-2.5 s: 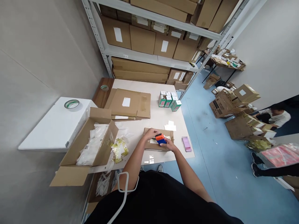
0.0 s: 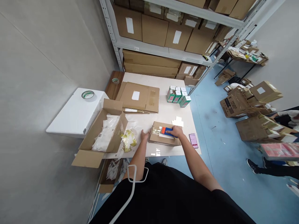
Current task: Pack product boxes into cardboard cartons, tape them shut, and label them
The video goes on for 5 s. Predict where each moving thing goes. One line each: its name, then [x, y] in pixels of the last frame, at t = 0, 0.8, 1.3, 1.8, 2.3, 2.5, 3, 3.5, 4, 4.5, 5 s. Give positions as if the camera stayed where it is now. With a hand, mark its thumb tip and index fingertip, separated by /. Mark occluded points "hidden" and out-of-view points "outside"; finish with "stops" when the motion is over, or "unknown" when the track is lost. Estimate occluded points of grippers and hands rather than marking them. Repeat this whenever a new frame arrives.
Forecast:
small brown cardboard carton: [165, 134] [164, 133] [162, 134] [160, 134] [164, 133] [163, 133] [165, 133] [165, 133] [166, 133] [159, 132] [157, 131]
blue and orange tape dispenser: [167, 131] [165, 131] [165, 130] [164, 130] [169, 131] [170, 132] [180, 133] [195, 136] [192, 137] [183, 136] [174, 131]
left hand: [151, 129]/[147, 127] [154, 127]/[152, 127] [153, 127]/[150, 128] [152, 127]/[149, 128] [153, 127]/[151, 128] [154, 127]/[151, 127] [153, 127]/[151, 128] [155, 126]/[153, 127] [155, 126]/[153, 127] [146, 126]/[145, 127] [141, 126]/[143, 130]
right hand: [165, 132]/[171, 133] [165, 131]/[170, 131] [165, 130]/[168, 131] [164, 130]/[166, 131] [169, 131]/[173, 131] [171, 132]/[175, 132] [180, 133]/[184, 133] [196, 135]/[201, 137] [193, 137]/[197, 139] [184, 135]/[188, 139] [175, 131]/[179, 135]

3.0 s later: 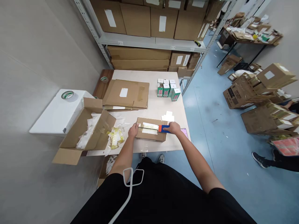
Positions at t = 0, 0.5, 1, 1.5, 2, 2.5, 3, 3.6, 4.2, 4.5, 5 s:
small brown cardboard carton: [151, 129] [151, 129] [152, 129] [146, 129] [143, 128] [142, 126] [135, 127] [151, 128] [151, 128] [158, 128] [153, 128]
blue and orange tape dispenser: [164, 129] [180, 131] [178, 132] [165, 132] [154, 127] [143, 124] [133, 123] [153, 123] [167, 127] [186, 133] [177, 132]
left hand: [137, 124]/[137, 125] [138, 123]/[138, 124] [139, 123]/[139, 124] [130, 123]/[132, 124] [126, 124]/[129, 127] [129, 123]/[128, 124] [129, 119]/[128, 116] [146, 120]/[145, 117] [146, 120]/[144, 117] [152, 121]/[150, 118] [147, 120]/[146, 118]
right hand: [163, 129]/[168, 129] [181, 131]/[187, 132] [179, 132]/[183, 134] [165, 131]/[171, 135] [154, 127]/[160, 131] [143, 123]/[149, 126] [132, 122]/[140, 122] [151, 123]/[158, 124] [166, 127]/[173, 130] [184, 133]/[193, 135] [176, 131]/[182, 135]

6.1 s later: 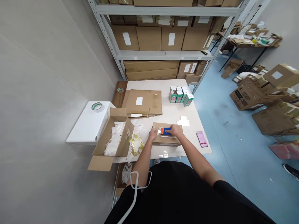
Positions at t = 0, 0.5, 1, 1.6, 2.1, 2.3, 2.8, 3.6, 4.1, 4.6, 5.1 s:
small brown cardboard carton: [166, 134] [176, 136] [175, 136] [175, 135] [170, 134] [169, 133] [170, 131] [166, 131] stops
blue and orange tape dispenser: [166, 131] [177, 133] [190, 135] [204, 138] [198, 137] [194, 135] [183, 130] [168, 127] [189, 129] [185, 132] [190, 135]
left hand: [159, 127]/[156, 126] [165, 130]/[162, 128] [165, 130]/[162, 128] [166, 129]/[162, 128] [160, 129]/[160, 129] [158, 128]/[158, 129] [157, 128]/[154, 128] [159, 124]/[156, 121] [159, 124]/[156, 121] unknown
right hand: [166, 131]/[171, 130] [176, 134]/[182, 134] [189, 135]/[194, 135] [203, 139]/[209, 140] [198, 137]/[203, 139] [194, 135]/[200, 137] [183, 130]/[189, 132] [167, 127]/[174, 127] [187, 129]/[194, 130] [186, 131]/[190, 132] [191, 141]/[192, 138]

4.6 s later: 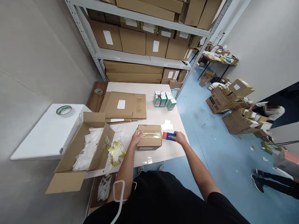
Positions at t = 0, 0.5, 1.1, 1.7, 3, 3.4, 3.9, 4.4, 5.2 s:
small brown cardboard carton: [148, 137] [147, 137] [146, 136] [154, 127] [153, 131] stops
blue and orange tape dispenser: [169, 136] [173, 140] [174, 142] stops
white shipping label: [167, 123] [167, 123] [167, 123] [167, 123] [168, 122] [167, 124] [172, 120] [169, 110] [170, 110]
right hand: [170, 136]/[174, 136] [174, 145]/[175, 142] [153, 135]/[160, 130] [163, 130]/[167, 127] [166, 126]/[169, 124] [170, 125]/[170, 125] [173, 120]/[171, 120] [177, 116]/[175, 115] [176, 118]/[175, 119]

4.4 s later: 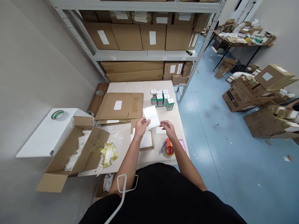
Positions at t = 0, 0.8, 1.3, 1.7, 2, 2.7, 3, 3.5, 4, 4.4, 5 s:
white shipping label: [151, 117] [150, 117] [150, 123] [149, 126] [149, 128] [124, 136] [70, 173] outside outside outside [99, 155]
white label backing paper: hidden hidden hidden hidden hidden hidden [98, 161] [56, 213] hidden hidden hidden
left hand: [151, 120]/[150, 120] [149, 121]/[148, 120] [153, 125]/[150, 119] [147, 124]/[152, 125] [150, 129]/[154, 128] [119, 141]/[124, 138] [47, 187]/[63, 181] outside outside outside [95, 168]/[94, 166]
right hand: [162, 123]/[161, 122] [158, 127]/[159, 127] [156, 126]/[156, 127] [152, 128]/[152, 129] [152, 129]/[152, 130] [123, 139]/[128, 137] [98, 157]/[104, 155] [52, 217]/[62, 209] [54, 220]/[62, 216] outside [96, 163]/[103, 161]

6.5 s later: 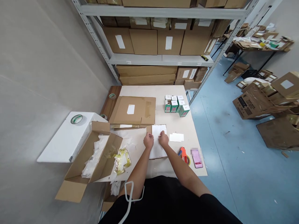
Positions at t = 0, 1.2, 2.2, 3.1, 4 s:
small brown cardboard carton: [156, 142] [157, 145] [141, 148] [146, 155] outside
white shipping label: [157, 132] [156, 135] [136, 138] hidden hidden
left hand: [152, 136]/[152, 136] [154, 153]/[154, 144] [142, 170]/[138, 150] [149, 175]/[141, 167] outside
right hand: [161, 137]/[160, 135] [167, 150]/[168, 150] [152, 161]/[156, 150] [158, 166]/[155, 153] outside

